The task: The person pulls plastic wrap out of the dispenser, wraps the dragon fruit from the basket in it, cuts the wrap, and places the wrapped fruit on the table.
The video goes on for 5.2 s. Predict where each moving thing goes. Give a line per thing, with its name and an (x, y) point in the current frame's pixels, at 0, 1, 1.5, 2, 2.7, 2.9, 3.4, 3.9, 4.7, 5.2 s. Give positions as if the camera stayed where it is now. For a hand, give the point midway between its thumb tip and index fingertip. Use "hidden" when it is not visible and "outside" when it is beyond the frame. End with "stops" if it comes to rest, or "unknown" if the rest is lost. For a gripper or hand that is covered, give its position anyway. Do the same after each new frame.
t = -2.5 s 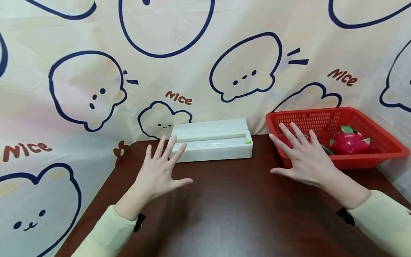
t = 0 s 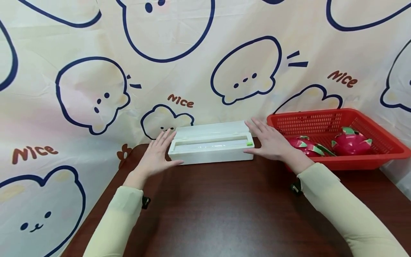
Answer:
right hand: (241, 136) (234, 139) (233, 143) (233, 144) (234, 143) (234, 143) (234, 141) (235, 140) (235, 135) (234, 129)

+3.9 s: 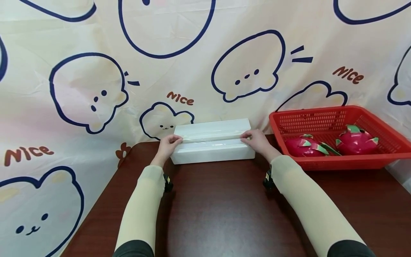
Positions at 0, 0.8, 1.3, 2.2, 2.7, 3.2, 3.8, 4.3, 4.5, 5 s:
clear plastic wrap sheet: (211, 142) (211, 140) (211, 139) (211, 138) (210, 136) (209, 132) (208, 129) (207, 125) (207, 123) (208, 119)
left hand: (178, 139) (178, 138) (176, 135) (174, 131) (172, 127) (169, 123) (166, 116) (163, 108) (162, 105) (159, 96)
right hand: (237, 139) (236, 133) (235, 128) (235, 127) (235, 122) (235, 116) (235, 107) (235, 98) (234, 95) (237, 87)

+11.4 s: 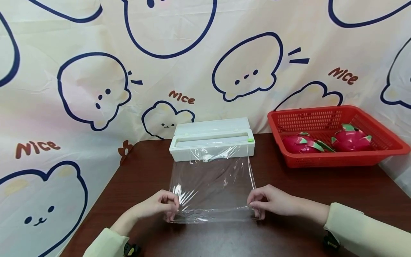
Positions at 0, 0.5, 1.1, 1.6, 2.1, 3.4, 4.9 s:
left hand: (172, 211) (171, 218) (174, 221) (175, 206) (181, 178) (181, 185) (181, 185)
right hand: (245, 207) (245, 219) (251, 217) (254, 208) (262, 188) (296, 136) (298, 133)

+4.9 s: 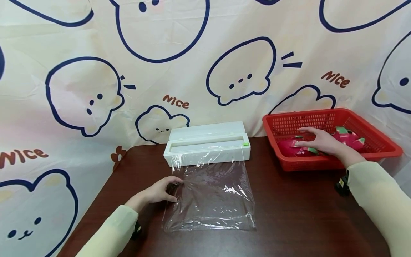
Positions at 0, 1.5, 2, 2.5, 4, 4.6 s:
pink dragon fruit with green tips: (297, 148) (295, 146) (295, 145) (298, 137) (265, 128) (237, 142)
right hand: (293, 136) (287, 143) (288, 139) (290, 129) (257, 121) (229, 136)

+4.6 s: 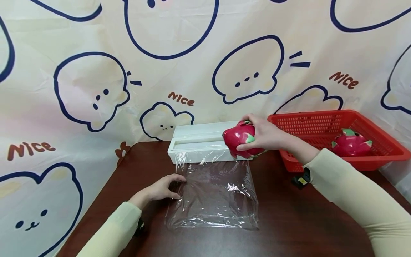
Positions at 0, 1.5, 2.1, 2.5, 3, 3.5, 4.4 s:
pink dragon fruit with green tips: (244, 141) (210, 178) stops
left hand: (179, 189) (179, 188) (180, 188) (179, 186) (172, 182) (175, 215) (172, 228)
right hand: (235, 135) (199, 175) (198, 173) (205, 167) (236, 173) (246, 203) (252, 220)

